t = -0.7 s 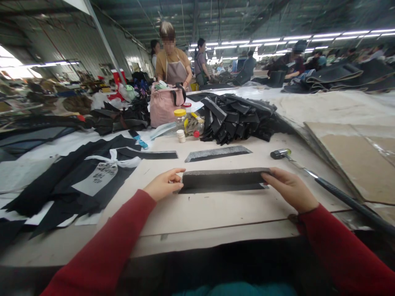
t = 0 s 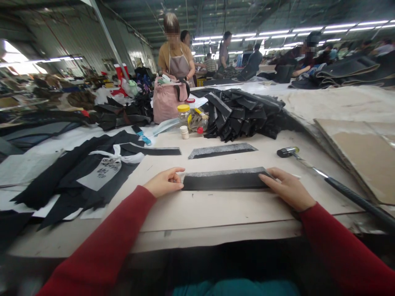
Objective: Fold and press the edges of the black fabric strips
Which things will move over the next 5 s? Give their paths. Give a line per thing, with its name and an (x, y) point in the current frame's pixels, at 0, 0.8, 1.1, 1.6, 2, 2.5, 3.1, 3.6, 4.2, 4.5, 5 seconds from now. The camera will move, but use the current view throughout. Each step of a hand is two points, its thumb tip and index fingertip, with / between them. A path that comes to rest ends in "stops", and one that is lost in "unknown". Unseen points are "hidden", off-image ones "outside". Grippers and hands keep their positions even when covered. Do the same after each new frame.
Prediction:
left hand: (184, 186)/(186, 172) (186, 187)/(187, 172) (185, 186)/(186, 177) (186, 186)/(186, 185) (185, 188)/(186, 185) (181, 171)/(180, 171) (258, 181)/(263, 183) (265, 189)/(268, 185) (261, 187)/(267, 191) (259, 189)/(267, 192) (268, 190)/(265, 185)
right hand: (261, 177)/(260, 178) (261, 177)/(260, 179) (260, 178)/(262, 181) (261, 180)/(264, 183) (260, 181)/(263, 172) (266, 184)/(257, 182) (279, 184)/(269, 173) (276, 184)/(267, 179) (275, 185)/(266, 178) (277, 185)/(266, 179) (275, 184)/(266, 174)

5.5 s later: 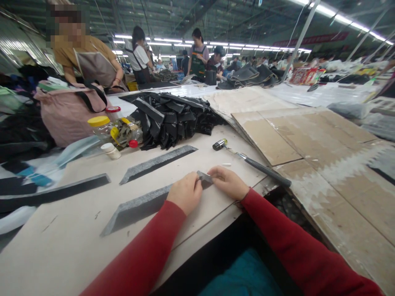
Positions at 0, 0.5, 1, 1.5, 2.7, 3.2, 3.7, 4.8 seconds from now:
black fabric strip with gray edge: (159, 199) (157, 203) (157, 204) (157, 203) (157, 202) (157, 201) (151, 201) (155, 198)
left hand: (198, 182)/(198, 184) (195, 184)/(200, 177) (199, 191)/(210, 188) (200, 192)/(210, 188) (196, 184)/(204, 177) (198, 182)/(202, 180) (197, 183)/(196, 177) (191, 181)/(193, 177)
right hand: (213, 181)/(208, 176) (216, 175)/(209, 175) (214, 177)/(208, 174) (210, 182)/(205, 174) (210, 184)/(205, 183) (211, 186)/(207, 185) (215, 184)/(210, 185) (202, 176)/(195, 174)

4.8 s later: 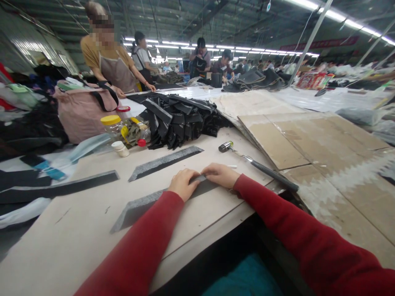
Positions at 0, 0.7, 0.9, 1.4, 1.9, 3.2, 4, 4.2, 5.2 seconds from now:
black fabric strip with gray edge: (162, 196) (161, 196) (160, 194) (187, 190) (189, 191) (174, 197) (165, 203) (163, 203) (156, 205)
left hand: (197, 181)/(199, 177) (193, 182)/(199, 181) (194, 183)/(200, 183) (185, 184)/(190, 181) (186, 185)/(191, 186) (163, 193)/(172, 190) (151, 198)/(161, 195) (151, 198)/(159, 196) (139, 209)/(141, 188)
right hand: (208, 177)/(201, 174) (208, 177)/(201, 179) (207, 181)/(205, 183) (201, 181)/(203, 179) (198, 185)/(198, 186) (184, 188)/(178, 189) (172, 194)/(166, 196) (167, 196)/(167, 198) (157, 205)/(155, 202)

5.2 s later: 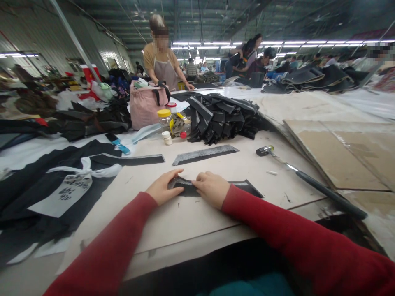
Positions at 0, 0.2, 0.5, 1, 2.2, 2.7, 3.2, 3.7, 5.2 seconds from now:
black fabric strip with gray edge: (195, 190) (197, 192) (217, 226) (216, 223) (217, 226) (218, 229) (218, 228) (230, 226) (240, 189)
left hand: (182, 189)/(184, 172) (181, 187)/(182, 170) (192, 182)/(194, 167) (190, 178)/(195, 176) (197, 183)/(203, 174) (198, 182)/(205, 180) (204, 184)/(203, 186) (201, 181)/(203, 179) (191, 178)/(196, 181)
right hand: (197, 190)/(194, 187) (203, 195)/(200, 189) (209, 188)/(206, 185) (205, 180)/(200, 178) (210, 174)/(204, 173) (212, 179)/(206, 179) (210, 180)/(209, 183) (211, 195)/(211, 187) (207, 184)/(198, 181)

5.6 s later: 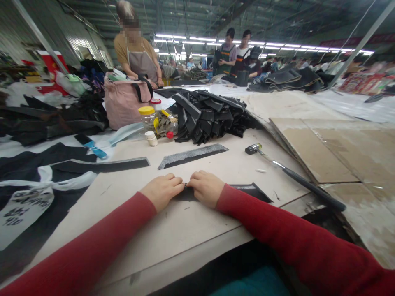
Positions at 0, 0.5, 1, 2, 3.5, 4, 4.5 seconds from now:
black fabric strip with gray edge: (230, 189) (230, 189) (198, 197) (203, 185) (196, 187) (214, 181) (191, 189)
left hand: (179, 190)/(184, 191) (187, 188)/(187, 186) (189, 186)/(189, 188) (172, 182)/(172, 177) (167, 192)/(172, 187) stops
right hand: (193, 190)/(189, 189) (192, 192)/(196, 184) (192, 186)/(193, 188) (260, 168)/(255, 169) (230, 171)/(227, 174) (180, 187)/(180, 189) (198, 183)/(194, 183)

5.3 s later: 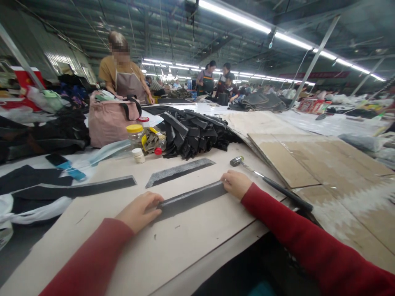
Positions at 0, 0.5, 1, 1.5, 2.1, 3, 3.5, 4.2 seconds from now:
black fabric strip with gray edge: (190, 200) (191, 199) (187, 193) (182, 124) hidden hidden hidden hidden
black fabric strip with wide gray edge: (180, 171) (180, 171) (180, 171) (180, 171) (176, 178) (185, 199) (186, 201) (192, 199)
black fabric strip with narrow gray edge: (90, 188) (90, 188) (90, 188) (90, 188) (90, 188) (104, 205) (83, 213) (163, 192)
left hand: (159, 209)/(162, 204) (159, 211)/(161, 206) (155, 192)/(155, 188) (141, 180)/(143, 179) (139, 186)/(143, 183) (143, 187)/(145, 187) (129, 185)/(123, 188) (165, 195)/(159, 198)
right hand: (226, 182)/(221, 183) (233, 174)/(230, 174) (200, 187)/(200, 189) (198, 120)/(196, 123) (178, 181)/(179, 179) (183, 191)/(184, 195) (181, 213)/(179, 214) (185, 190)/(185, 165)

